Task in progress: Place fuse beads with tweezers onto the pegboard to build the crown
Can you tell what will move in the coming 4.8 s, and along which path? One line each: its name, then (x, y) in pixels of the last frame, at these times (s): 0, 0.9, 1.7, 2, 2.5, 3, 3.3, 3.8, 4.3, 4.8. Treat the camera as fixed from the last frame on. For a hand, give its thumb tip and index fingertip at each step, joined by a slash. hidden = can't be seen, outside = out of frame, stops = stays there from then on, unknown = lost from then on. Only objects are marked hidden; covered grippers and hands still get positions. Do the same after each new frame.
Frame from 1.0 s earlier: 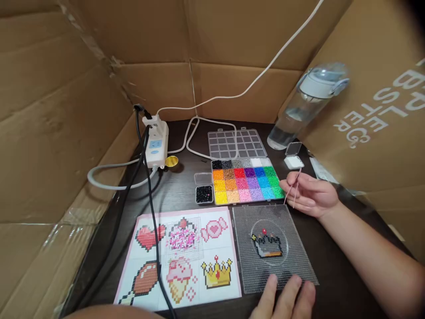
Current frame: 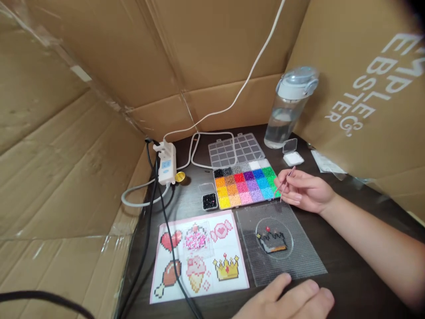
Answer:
pink tweezers: (287, 183) (275, 200) (273, 206) (275, 205) (277, 201) stops
right hand: (288, 180)/(284, 180) (277, 200)/(274, 199) (271, 211)/(267, 208) (273, 209)/(268, 206) (275, 202)/(268, 202) (274, 204)/(266, 203) (273, 206)/(266, 203) (270, 204)/(265, 202) (268, 202)/(266, 200) (270, 201)/(266, 201)

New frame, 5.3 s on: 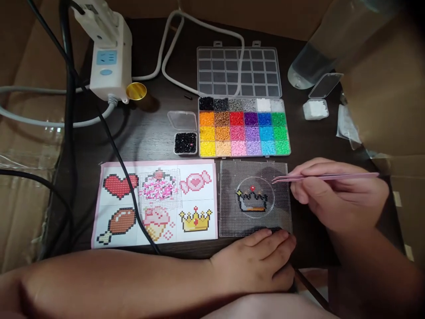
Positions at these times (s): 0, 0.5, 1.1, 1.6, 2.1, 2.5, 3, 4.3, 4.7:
pink tweezers: (323, 177) (312, 178) (297, 174) (295, 173) (290, 173) (299, 168) (304, 157) (298, 170) (297, 167)
left hand: (285, 276)/(288, 263) (288, 278)/(292, 263) (291, 282)/(295, 268) (294, 281)/(305, 264) (286, 271)/(299, 255) (287, 273)/(299, 255) (287, 251)/(281, 228) (280, 268)/(300, 256) (279, 269)/(302, 258)
right hand: (301, 181)/(302, 176) (290, 177)/(289, 182) (282, 175)/(279, 174) (282, 174)/(276, 175) (278, 173)/(273, 175) (289, 170)/(282, 166) (294, 157)/(284, 152) (287, 167)/(276, 162) unknown

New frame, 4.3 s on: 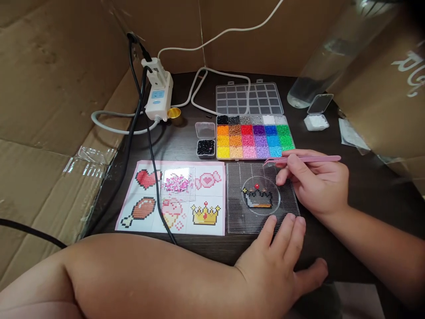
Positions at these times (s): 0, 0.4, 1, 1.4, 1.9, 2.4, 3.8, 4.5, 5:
pink tweezers: (301, 159) (300, 157) (297, 153) (302, 154) (301, 157) (301, 160) (301, 149) stops
left hand: (304, 279)/(324, 263) (302, 278)/(327, 265) (304, 272)/(329, 255) (305, 278)/(331, 263) (307, 275)/(330, 265) (304, 277)/(327, 261) (305, 267)/(331, 251) (308, 260)/(301, 224) (304, 259)/(326, 242)

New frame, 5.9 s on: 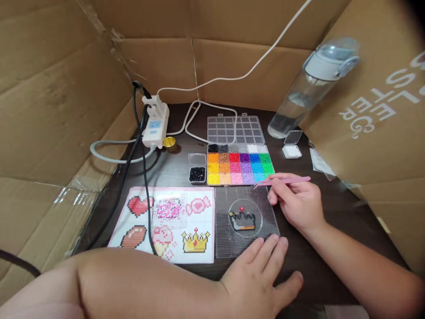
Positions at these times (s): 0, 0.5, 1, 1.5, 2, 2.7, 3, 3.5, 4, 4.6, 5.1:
pink tweezers: (282, 181) (281, 181) (275, 126) (259, 197) (257, 202) (256, 202) (256, 202) (256, 202) (256, 202) (261, 197) (261, 198)
right hand: (273, 179)/(268, 180) (273, 180)/(268, 179) (262, 130)/(261, 137) (248, 198)/(245, 203) (245, 202)/(243, 206) (244, 204)/(241, 206) (245, 204)/(242, 207) (245, 205)/(243, 208) (245, 204)/(244, 209) (251, 199)/(250, 205) (249, 200)/(249, 205)

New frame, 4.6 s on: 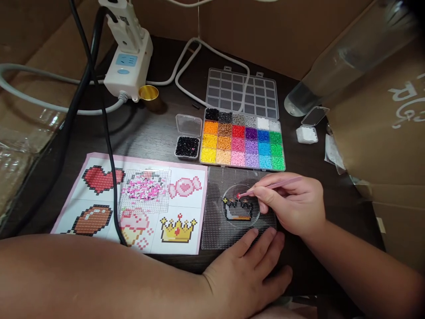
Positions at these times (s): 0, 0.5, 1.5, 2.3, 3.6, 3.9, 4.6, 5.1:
pink tweezers: (268, 187) (268, 188) (269, 187) (268, 185) (347, 133) (340, 125) (342, 131) (353, 156)
right hand: (254, 188)/(251, 195) (251, 188)/(250, 195) (253, 187)/(252, 195) (254, 186)/(253, 195) (361, 121)/(360, 129) (358, 116)/(351, 122) (325, 128)/(350, 112) (365, 151)/(331, 135)

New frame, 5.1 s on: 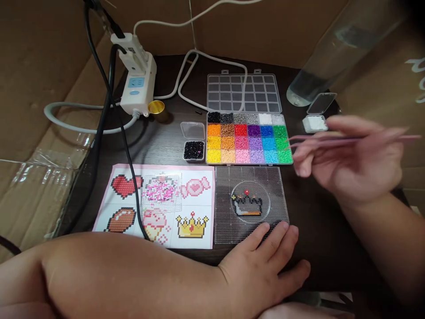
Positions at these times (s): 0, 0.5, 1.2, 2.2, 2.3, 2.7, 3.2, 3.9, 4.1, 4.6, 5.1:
pink tweezers: (352, 139) (274, 178) (267, 181) (266, 183) (266, 183) (266, 182) (278, 166) (274, 163) (272, 165) (285, 159) (291, 157)
right hand: (364, 133)/(327, 122) (263, 184)/(262, 184) (254, 184)/(253, 188) (252, 187)/(253, 191) (252, 187)/(253, 191) (254, 186)/(254, 190) (265, 166)/(263, 175) (264, 165)/(262, 172) (261, 167)/(260, 174) (282, 151)/(279, 158) (292, 148)/(280, 153)

